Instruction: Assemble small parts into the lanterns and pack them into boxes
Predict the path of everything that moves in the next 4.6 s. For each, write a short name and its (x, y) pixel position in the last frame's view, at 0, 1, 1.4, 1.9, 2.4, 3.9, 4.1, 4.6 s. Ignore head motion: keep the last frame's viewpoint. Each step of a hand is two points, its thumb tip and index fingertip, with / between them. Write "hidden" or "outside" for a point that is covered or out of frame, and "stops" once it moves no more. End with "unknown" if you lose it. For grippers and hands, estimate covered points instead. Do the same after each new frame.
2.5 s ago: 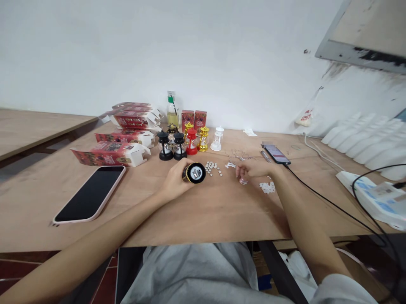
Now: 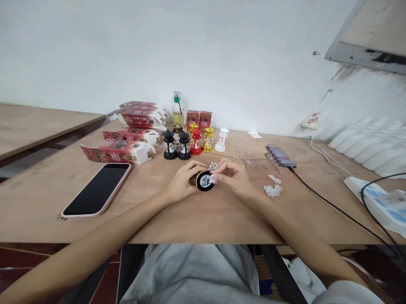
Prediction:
round white battery cover: (213, 179) (205, 183) (205, 187) (207, 188) hidden (202, 185) stops
left hand: (206, 183)/(209, 173) (206, 182)/(209, 172) (202, 180)/(209, 176) (204, 180)/(209, 170) (200, 175)/(204, 158) (196, 174)/(204, 160) stops
right hand: (212, 177)/(214, 176) (203, 182)/(208, 171) (203, 188)/(205, 182) (206, 190)/(207, 182) (209, 191)/(205, 197) (236, 165)/(233, 165) stops

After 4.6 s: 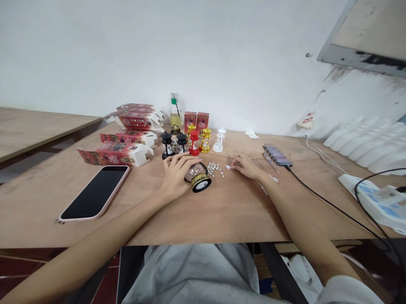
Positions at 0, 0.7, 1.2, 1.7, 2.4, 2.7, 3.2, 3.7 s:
antique gold lantern with clear globe: (197, 175) (193, 169) stops
round white battery cover: (201, 185) (196, 172) (198, 172) (196, 170) stops
small white plastic tab: hidden (214, 166) (200, 187) (198, 191) stops
left hand: (193, 175)/(201, 161) (192, 173)/(193, 159) (196, 174)/(193, 161) (191, 173)/(191, 160) stops
right hand: (232, 166)/(232, 167) (216, 166)/(218, 163) (207, 179)/(202, 179) (196, 196)/(198, 192) (195, 194)/(199, 191) (196, 194)/(197, 190) (198, 191)/(200, 191) (206, 192)/(200, 194)

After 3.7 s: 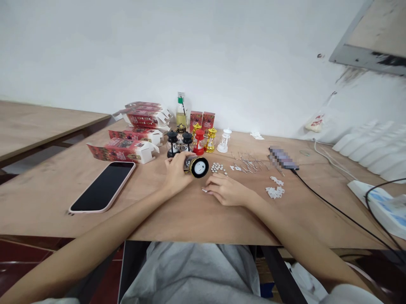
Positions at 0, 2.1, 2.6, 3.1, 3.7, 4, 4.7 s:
antique gold lantern with clear globe: (197, 166) hidden hidden hidden (191, 156) stops
round white battery cover: (200, 167) hidden hidden hidden (189, 150) stops
small white plastic tab: (204, 191) (215, 187) stops
right hand: (209, 192)/(204, 193) (240, 169)/(238, 167) (239, 169)/(239, 171) (242, 170)/(242, 170) (244, 172)/(239, 167) (244, 171)/(238, 168) (247, 166)/(243, 166)

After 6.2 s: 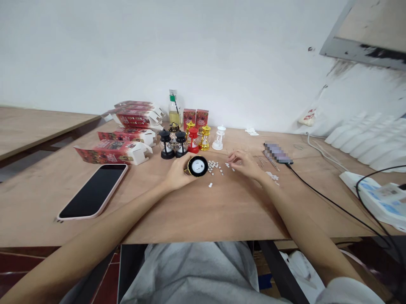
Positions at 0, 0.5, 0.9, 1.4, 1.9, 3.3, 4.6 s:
antique gold lantern with clear globe: (196, 166) (199, 169) (200, 170) (201, 172) (201, 172) (202, 176) (200, 168)
round white battery cover: (198, 166) (202, 170) (203, 170) (204, 171) (204, 172) (205, 177) (203, 170)
right hand: (230, 164)/(230, 164) (219, 164)/(223, 163) (218, 164)/(215, 162) (209, 173)/(207, 174) (207, 172)/(206, 173) (205, 180)/(207, 179) (246, 155)/(246, 152)

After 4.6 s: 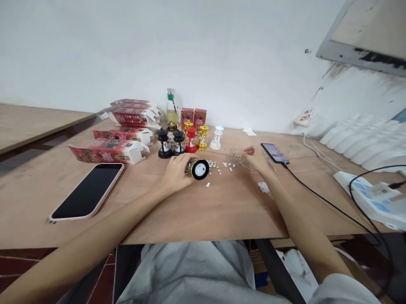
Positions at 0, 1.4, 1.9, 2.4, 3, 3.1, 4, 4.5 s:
antique gold lantern with clear globe: (197, 168) (184, 156) (183, 156) (184, 156) (184, 157) (184, 156) (186, 158) (191, 159)
round white battery cover: (200, 170) (183, 152) (182, 151) (182, 151) hidden hidden hidden hidden
thin wire lantern handle: (243, 156) (241, 152) (240, 152) (238, 153) (208, 191) (205, 194) (201, 197) (216, 169)
left hand: (193, 173)/(198, 160) (198, 159)/(189, 151) (197, 159)/(190, 152) (198, 159)/(191, 152) (187, 148)/(179, 142) (184, 145)/(182, 146) (185, 148)/(181, 149) (188, 151)/(183, 148)
right hand: (243, 155)/(244, 152) (242, 144)/(248, 143) (240, 145)/(245, 145) (236, 150)/(240, 147) (202, 184)/(202, 182) (197, 189)/(197, 186) (199, 219)/(200, 195) (203, 176)/(207, 158)

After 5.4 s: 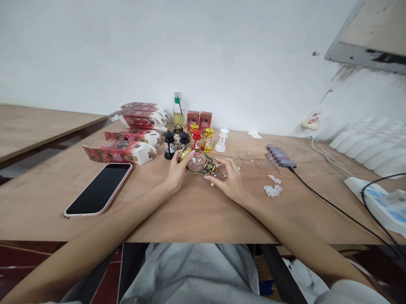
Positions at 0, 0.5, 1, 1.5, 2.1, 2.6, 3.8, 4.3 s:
antique gold lantern with clear globe: (198, 161) (196, 161) (196, 161) (196, 162) (199, 163) (205, 170) (202, 161) (202, 161)
red printed cardboard box: (119, 153) (119, 153) (119, 153) (119, 153) (119, 153) (119, 153) (117, 149) (120, 141)
left hand: (196, 152)/(191, 151) (194, 151)/(192, 151) (193, 152)/(193, 152) (192, 152)/(193, 153) (198, 156)/(191, 153) (208, 180)/(205, 167) (150, 150)/(145, 144) (144, 129)/(137, 128)
right hand: (207, 178)/(214, 159) (207, 177)/(214, 159) (207, 179)/(212, 159) (207, 179)/(210, 161) (213, 173)/(218, 158) (217, 181)/(205, 181) (204, 188)/(198, 183) (203, 190)/(197, 186)

